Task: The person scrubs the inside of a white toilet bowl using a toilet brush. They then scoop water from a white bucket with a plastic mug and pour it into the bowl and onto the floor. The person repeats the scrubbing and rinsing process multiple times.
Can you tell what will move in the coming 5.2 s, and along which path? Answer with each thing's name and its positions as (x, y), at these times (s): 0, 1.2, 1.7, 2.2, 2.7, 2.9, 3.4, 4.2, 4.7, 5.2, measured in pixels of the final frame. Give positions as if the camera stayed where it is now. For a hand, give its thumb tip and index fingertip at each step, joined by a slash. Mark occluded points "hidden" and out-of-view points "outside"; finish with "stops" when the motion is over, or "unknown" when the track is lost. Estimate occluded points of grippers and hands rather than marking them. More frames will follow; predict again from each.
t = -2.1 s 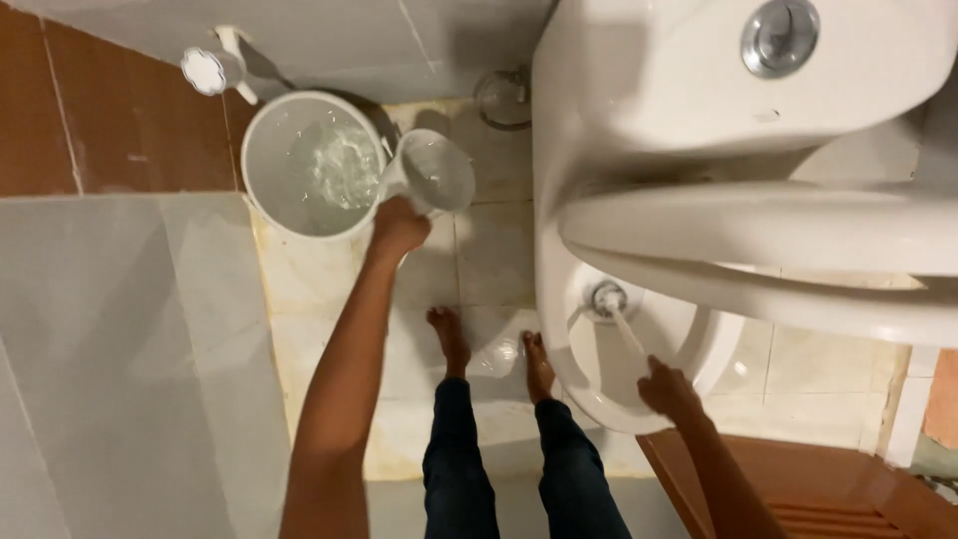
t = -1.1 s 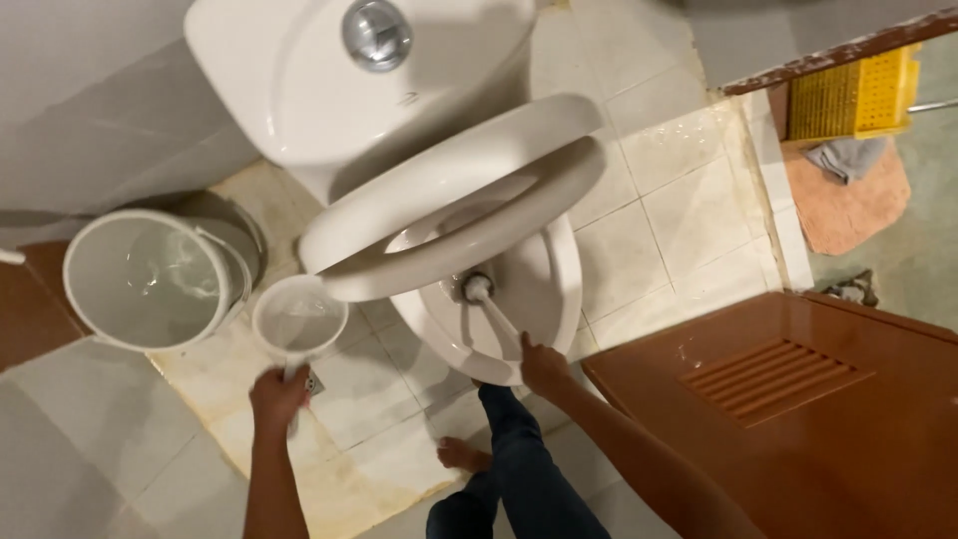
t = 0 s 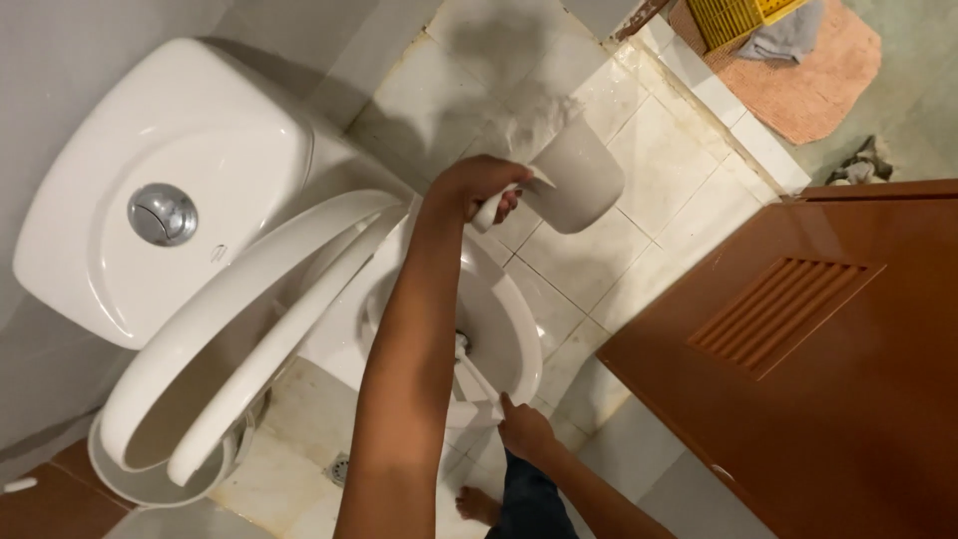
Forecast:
white plastic mug: (569, 177) (173, 425) (199, 405) (171, 503) (409, 341) (465, 219) (481, 94) (463, 130) (506, 213) (399, 390)
white toilet brush with dark bristles: (476, 374) (468, 348) (450, 359) (462, 358) (480, 370) (474, 364) (466, 356) (461, 356) (454, 345) (425, 306)
left hand: (528, 176)/(524, 187) (185, 466)/(178, 464) (208, 447)/(212, 450) outside (402, 440)/(399, 451) (466, 301)/(472, 320) (489, 132)/(504, 130) (525, 167)/(519, 161) (499, 271)/(481, 248) (369, 497)/(371, 478)
right hand: (501, 421)/(505, 392) (489, 395)/(501, 367) (470, 405)/(484, 373) (488, 403)/(498, 373) (503, 395)/(494, 366) (499, 394)/(491, 369) (503, 395)/(493, 370) (489, 398)/(487, 375) (467, 394)/(468, 362) (462, 366)/(465, 355)

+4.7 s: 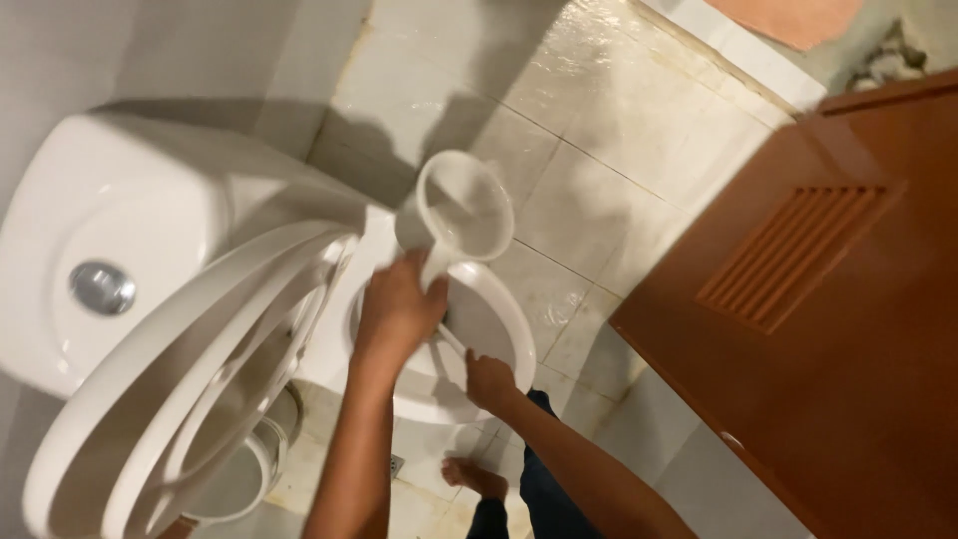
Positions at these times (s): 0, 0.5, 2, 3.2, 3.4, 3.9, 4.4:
white plastic mug: (457, 210) (391, 401) (201, 467) stops
white toilet brush with dark bristles: (452, 340) (442, 285) (464, 326) (493, 248) (504, 221) (484, 195) (499, 268)
left hand: (444, 281)/(427, 256) (371, 510)/(374, 490) (329, 484)/(331, 503) (349, 498)/(306, 481) (365, 507)/(331, 485) (421, 502)/(406, 482) (422, 508)/(411, 487)
right hand: (472, 387)/(470, 354) (460, 361)/(463, 349) (458, 378)/(434, 368) (508, 306)/(477, 299) (510, 278)/(475, 271) (484, 264)/(480, 245) (496, 332)/(481, 327)

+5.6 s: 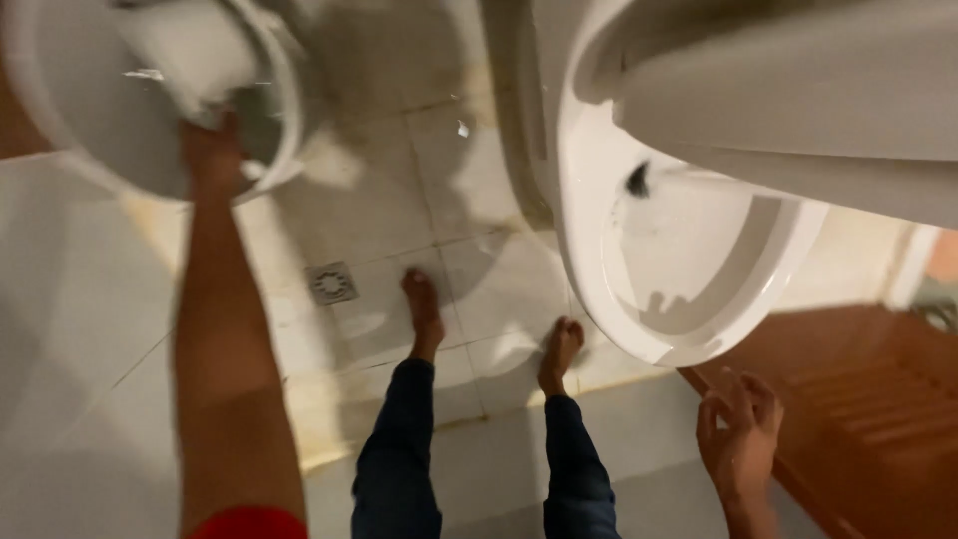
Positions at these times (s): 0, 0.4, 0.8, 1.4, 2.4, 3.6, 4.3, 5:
white plastic mug: (195, 52) (209, 88) (204, 117) (625, 219) (878, 257) (772, 337) (703, 378) (647, 269)
left hand: (233, 107)/(207, 125) (217, 116)/(148, 144) (208, 250)/(175, 244) (587, 339)/(543, 323) (816, 365)/(804, 348) (748, 426)/(729, 440) (678, 478)/(681, 448) (612, 414)/(624, 400)
right hand: (717, 401)/(725, 372) (687, 402)/(688, 377) (581, 200)/(631, 173) (642, 138)/(661, 123) (800, 142)/(830, 122) (746, 270)/(799, 241) (635, 352)/(674, 320) (579, 319)/(585, 307)

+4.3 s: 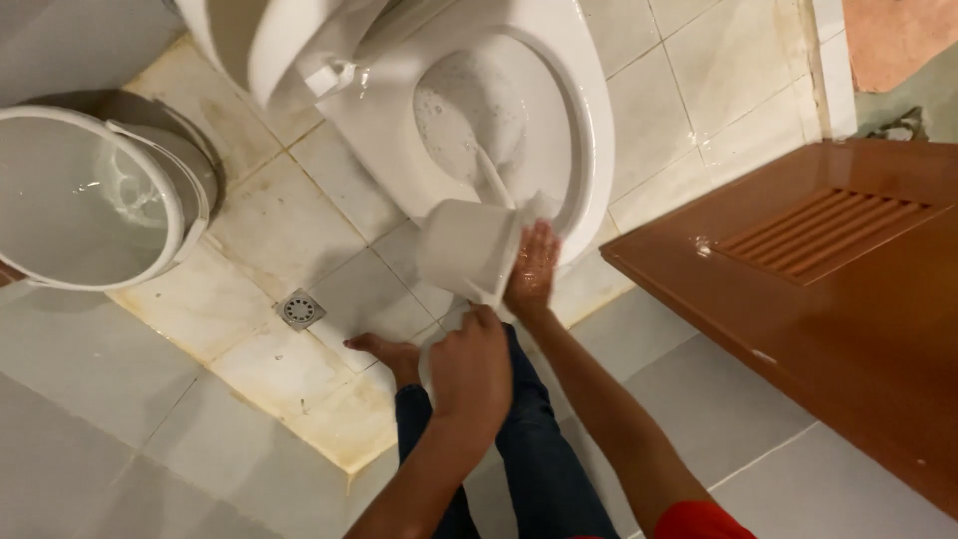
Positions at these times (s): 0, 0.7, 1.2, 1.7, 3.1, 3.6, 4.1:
white plastic mug: (472, 252) (403, 181) (373, 166) (276, 225) (86, 173) stops
left hand: (479, 335)/(474, 311) (403, 303)/(396, 287) (378, 289)/(371, 287) (286, 327)/(276, 323) (414, 318)/(391, 330) (508, 296)/(466, 237) (486, 295)/(490, 287)
right hand: (524, 266)/(534, 224) (445, 253)/(448, 241) (429, 235)/(440, 225) (485, 273)/(472, 236) (547, 252)/(544, 235) (541, 246)/(547, 215) (543, 270)/(547, 241)

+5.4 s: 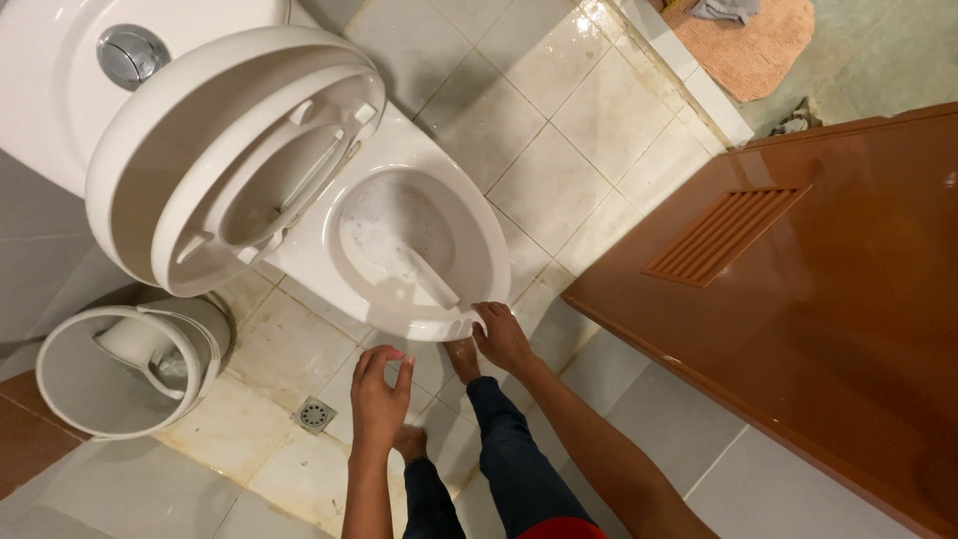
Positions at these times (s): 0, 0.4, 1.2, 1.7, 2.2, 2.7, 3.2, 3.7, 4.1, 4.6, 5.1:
white toilet brush with dark bristles: (428, 277) (423, 270) (453, 255) (422, 225) (438, 202) (463, 218) (429, 194) (439, 240) (395, 222) (385, 223) (383, 242)
left hand: (409, 362)/(401, 360) (396, 371)/(389, 371) (380, 386)/(373, 387) (365, 397)/(359, 398) (351, 405)/(350, 410) (353, 406)/(350, 408) (366, 389)/(360, 390) (358, 397)/(357, 389) (383, 383)/(384, 377) (417, 381)/(415, 372) (381, 371)/(382, 365)
right hand: (474, 324)/(472, 304) (444, 297)/(456, 289) (498, 282)/(487, 259) (468, 253)/(455, 229) (497, 225)/(475, 204) (525, 226)/(497, 207) (490, 206)/(469, 187) (496, 263)/(476, 239) (421, 243)/(421, 221) (408, 237)/(416, 240) (412, 270)/(426, 257)

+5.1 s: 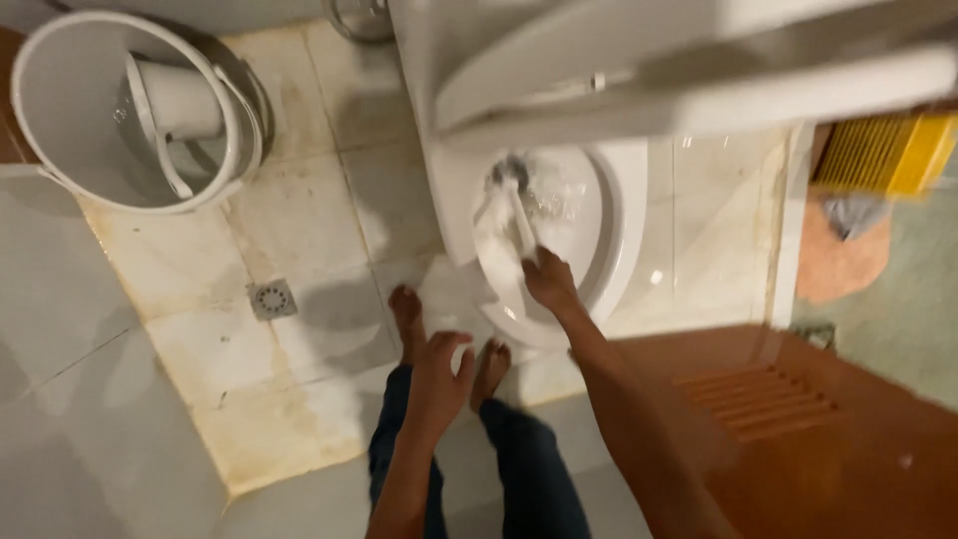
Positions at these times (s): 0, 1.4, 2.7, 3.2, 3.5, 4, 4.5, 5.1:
white toilet brush with dark bristles: (519, 214) (537, 242) (572, 227) (536, 209) (528, 214) (523, 220) (525, 222) (526, 232)
left hand: (471, 348)/(472, 341) (501, 262)/(508, 246) (496, 287)/(498, 272) (500, 286)/(503, 271) (491, 284)/(495, 269) (495, 286)/(500, 272) stops
right hand: (526, 260)/(537, 254) (552, 273)/(564, 261) (595, 258)/(611, 236) (558, 226)/(572, 212) (549, 227)/(567, 216) (547, 226)/(556, 222) (548, 230)/(558, 222) (541, 260)/(554, 253)

